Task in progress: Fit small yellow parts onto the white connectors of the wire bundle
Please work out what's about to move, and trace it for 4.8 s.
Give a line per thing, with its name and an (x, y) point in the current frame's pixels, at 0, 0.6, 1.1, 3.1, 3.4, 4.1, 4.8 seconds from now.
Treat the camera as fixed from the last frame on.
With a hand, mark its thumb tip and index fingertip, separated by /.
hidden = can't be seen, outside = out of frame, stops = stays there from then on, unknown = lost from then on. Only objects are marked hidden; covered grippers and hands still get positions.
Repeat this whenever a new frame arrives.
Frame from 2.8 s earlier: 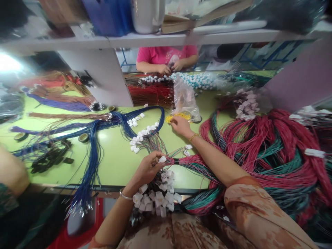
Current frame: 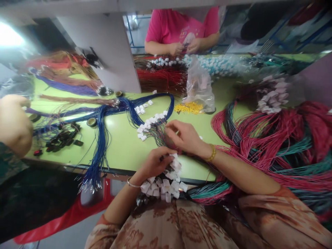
bunch of wires with white connectors: (151, 125) (150, 128) (149, 125) (153, 141) (155, 139) (152, 132) (148, 129)
left hand: (172, 155)/(174, 155) (181, 169)/(183, 165) (158, 144)/(159, 138) (157, 138)/(150, 133) (166, 140)/(160, 141) (166, 133)/(164, 132) (164, 129)/(161, 129)
right hand: (164, 133)/(164, 132) (160, 136)/(157, 120) (159, 140)/(154, 129) (159, 120)/(158, 126) (183, 110)/(180, 111) (190, 113)/(188, 114) (175, 117)/(177, 117)

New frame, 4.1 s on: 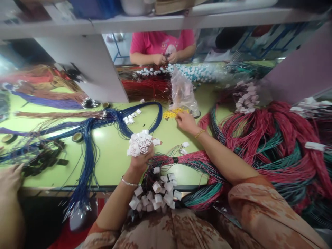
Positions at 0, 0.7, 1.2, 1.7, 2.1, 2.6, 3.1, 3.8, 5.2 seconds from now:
bunch of wires with white connectors: (141, 144) (137, 141) (136, 140) (136, 140) (134, 142) (132, 142) (137, 148) (139, 142) (140, 142)
small yellow part: hidden (164, 125) (154, 135) (153, 138) hidden hidden hidden hidden hidden
left hand: (155, 143)/(154, 142) (152, 139)/(150, 139) (149, 139)/(147, 138) (149, 138)/(149, 139) (149, 138)/(146, 141) (148, 139)/(144, 142) (152, 144)/(148, 136) (153, 140)/(153, 134) (155, 143)/(152, 144)
right hand: (179, 119)/(177, 120) (164, 125)/(165, 125) (159, 135)/(156, 138) (156, 139)/(153, 142) (155, 141)/(152, 144) (148, 150)/(144, 145) (158, 144)/(161, 148) (185, 118)/(185, 119) (159, 138)/(156, 141)

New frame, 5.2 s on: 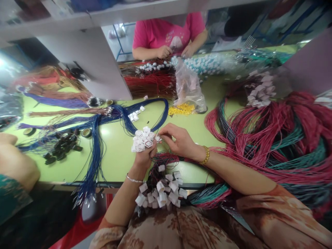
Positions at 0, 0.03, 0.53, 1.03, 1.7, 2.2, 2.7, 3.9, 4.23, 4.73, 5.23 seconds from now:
small yellow part: hidden hidden hidden hidden hidden hidden hidden (162, 128) (160, 132) (159, 136) hidden
left hand: (159, 140)/(156, 141) (159, 140)/(156, 142) (160, 141)/(155, 143) (159, 140)/(155, 140) (159, 141)/(152, 144) (156, 138)/(150, 146) (158, 144)/(154, 137) (156, 138)/(156, 141) (156, 139)/(155, 141) (156, 138)/(154, 142) (155, 139)/(155, 147)
right hand: (163, 136)/(159, 139) (162, 136)/(160, 138) (161, 136)/(164, 134) (160, 136)/(166, 133) (162, 138)/(161, 141) (155, 141)/(154, 134) (187, 116)/(184, 116) (165, 130)/(165, 128) (161, 134)/(162, 132) (164, 137)/(160, 140) (164, 140)/(161, 144)

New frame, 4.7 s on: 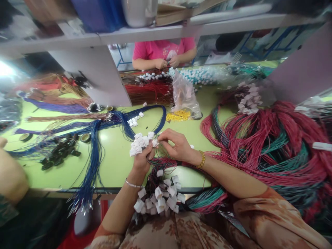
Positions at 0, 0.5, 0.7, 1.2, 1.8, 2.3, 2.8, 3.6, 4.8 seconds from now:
small yellow part: hidden hidden hidden hidden hidden hidden (164, 130) (159, 137) hidden
left hand: (155, 143)/(153, 146) (154, 143)/(154, 151) (155, 143)/(154, 150) (154, 141)/(149, 148) (156, 143)/(154, 135) (154, 142)/(153, 141) unknown
right hand: (162, 141)/(159, 144) (163, 144)/(160, 148) (160, 143)/(161, 145) (155, 148)/(151, 148) (169, 141)/(169, 144) (178, 121)/(179, 123) (164, 131)/(165, 130) (162, 139)/(162, 140) (193, 122)/(194, 123)

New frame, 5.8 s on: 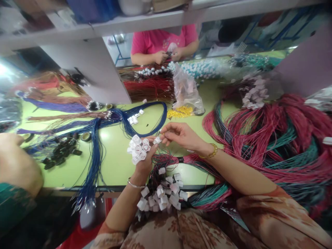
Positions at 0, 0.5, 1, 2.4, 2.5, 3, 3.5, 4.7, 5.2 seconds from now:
small yellow part: hidden hidden hidden hidden hidden (162, 129) (156, 139) hidden hidden
right hand: (162, 136)/(161, 135) (162, 138)/(160, 138) (163, 139)/(164, 134) (182, 118)/(182, 119) (183, 119)/(183, 120) (164, 131)/(164, 129) (161, 139)/(157, 142) (155, 139)/(153, 137) (182, 117)/(180, 118)

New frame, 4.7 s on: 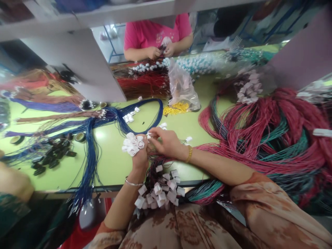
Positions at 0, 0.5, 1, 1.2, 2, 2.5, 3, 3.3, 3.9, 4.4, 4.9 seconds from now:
small yellow part: hidden hidden (165, 116) (155, 128) hidden hidden hidden hidden hidden hidden hidden
small yellow part: hidden hidden hidden hidden hidden hidden hidden hidden (173, 113) (159, 124) (155, 131)
right hand: (151, 137)/(148, 135) (178, 114)/(176, 115) (166, 116)/(167, 116) (159, 128)/(157, 129) (156, 139)/(151, 138) (155, 133)/(152, 133) (176, 114)/(174, 115) (176, 114)/(175, 115) (170, 113)/(173, 114) (160, 127)/(160, 124) (159, 131)/(157, 133)

